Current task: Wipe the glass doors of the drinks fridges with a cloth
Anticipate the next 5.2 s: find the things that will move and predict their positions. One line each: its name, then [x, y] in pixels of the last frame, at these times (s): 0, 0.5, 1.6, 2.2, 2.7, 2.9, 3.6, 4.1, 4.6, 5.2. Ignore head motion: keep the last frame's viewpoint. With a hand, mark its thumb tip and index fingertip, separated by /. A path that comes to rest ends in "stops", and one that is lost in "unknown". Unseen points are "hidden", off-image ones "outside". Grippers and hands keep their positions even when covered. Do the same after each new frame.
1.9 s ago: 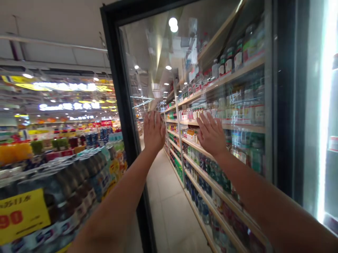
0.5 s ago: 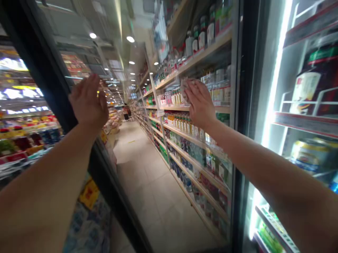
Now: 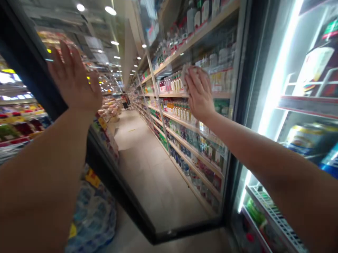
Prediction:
small pinkish-white cloth: [191, 76] [192, 92] [197, 84] [192, 84] [192, 52] [193, 47] [206, 34] [169, 56] [164, 39] [172, 24]
black-framed glass fridge door: [156, 98] [157, 105] [159, 101] [155, 104] [154, 108] [154, 107] [150, 102] [152, 97] [151, 101] [154, 103]
left hand: [97, 77]/[74, 48] [96, 72]/[72, 48] [95, 75]/[73, 47] [97, 80]/[74, 48] [98, 79]/[80, 51] [93, 63]/[79, 39] [142, 52]/[138, 21] [141, 54]/[140, 20] [141, 54]/[137, 23] [139, 51]/[134, 21]
right hand: [190, 95]/[182, 78] [192, 105]/[182, 86] [195, 105]/[189, 87] [192, 103]/[184, 83] [190, 78]/[182, 56] [193, 69]/[187, 43] [199, 61]/[196, 33] [173, 71]/[161, 50] [168, 64]/[153, 42] [169, 56]/[160, 26]

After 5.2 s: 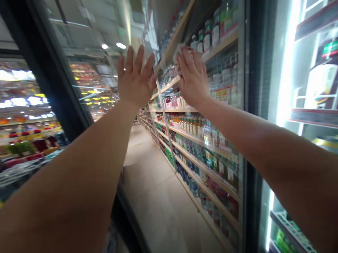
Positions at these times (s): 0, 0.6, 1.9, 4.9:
small pinkish-white cloth: [185, 56] [183, 61] [186, 81] [197, 68]
left hand: [157, 78]/[154, 56] [157, 78]/[154, 58] [157, 77]/[155, 56] [149, 85]/[146, 78]
right hand: [182, 79]/[174, 58] [183, 87]/[175, 66] [189, 96]/[180, 76] [199, 95]/[188, 77]

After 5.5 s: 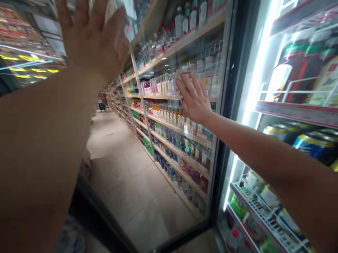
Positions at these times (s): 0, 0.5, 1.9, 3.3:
small pinkish-white cloth: [185, 80] [199, 113] [191, 148] [156, 139]
black-framed glass fridge door: [143, 98] hidden [144, 118] [151, 119]
right hand: [186, 95]/[179, 75] [194, 126]/[191, 111] [187, 158]/[187, 146] [157, 148]/[152, 138]

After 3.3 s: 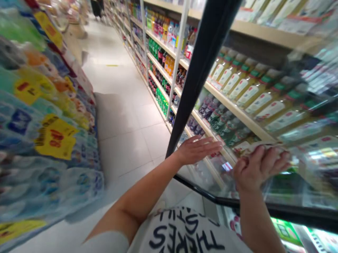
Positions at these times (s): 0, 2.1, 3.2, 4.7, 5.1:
small pinkish-white cloth: [261, 150] hidden outside [207, 179] [218, 181]
black-framed glass fridge door: [254, 91] hidden [301, 133] [251, 170] [246, 173]

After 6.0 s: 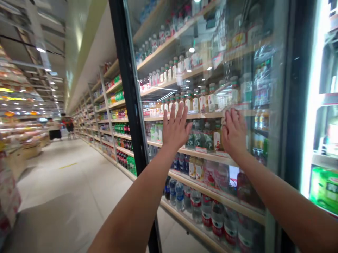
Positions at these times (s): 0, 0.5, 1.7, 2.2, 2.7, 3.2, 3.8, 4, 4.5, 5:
small pinkish-white cloth: [231, 117] [214, 129] [224, 147] [222, 109] [213, 148] [193, 145] [193, 144] [202, 159] [180, 156] [171, 153]
black-framed glass fridge door: [209, 98] [215, 98] [206, 99] [204, 99] [203, 103] [212, 105] [201, 104] [201, 107] [199, 113] [196, 113]
left hand: [190, 122]/[186, 105] [191, 123]/[187, 106] [193, 123]/[189, 104] [192, 123]/[189, 104] [183, 147]/[182, 130] [204, 177]/[200, 153] [207, 158]/[204, 144] [206, 167]/[210, 155] [190, 169]/[190, 154] [184, 168]/[180, 152]
right hand: [219, 132]/[219, 117] [212, 139]/[208, 125] [223, 159]/[218, 145] [217, 127]/[214, 111] [219, 154]/[210, 141] [192, 160]/[195, 140] [234, 148]/[240, 133] stops

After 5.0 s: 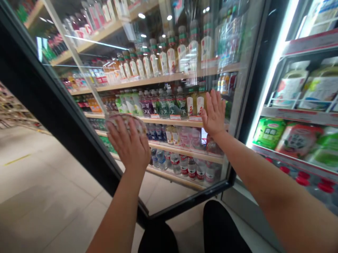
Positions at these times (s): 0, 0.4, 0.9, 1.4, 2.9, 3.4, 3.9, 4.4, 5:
small pinkish-white cloth: [126, 125] [130, 133] [116, 139] [139, 140] [155, 123] [149, 100] [132, 105] [166, 124] [140, 94]
left hand: [148, 139]/[138, 122] [149, 146]/[141, 131] [141, 150]/[126, 135] [156, 150]/[148, 135] [164, 135]/[164, 118] [163, 121]/[162, 102] [154, 124]/[151, 105] [166, 132]/[172, 118] [152, 114]/[155, 96]

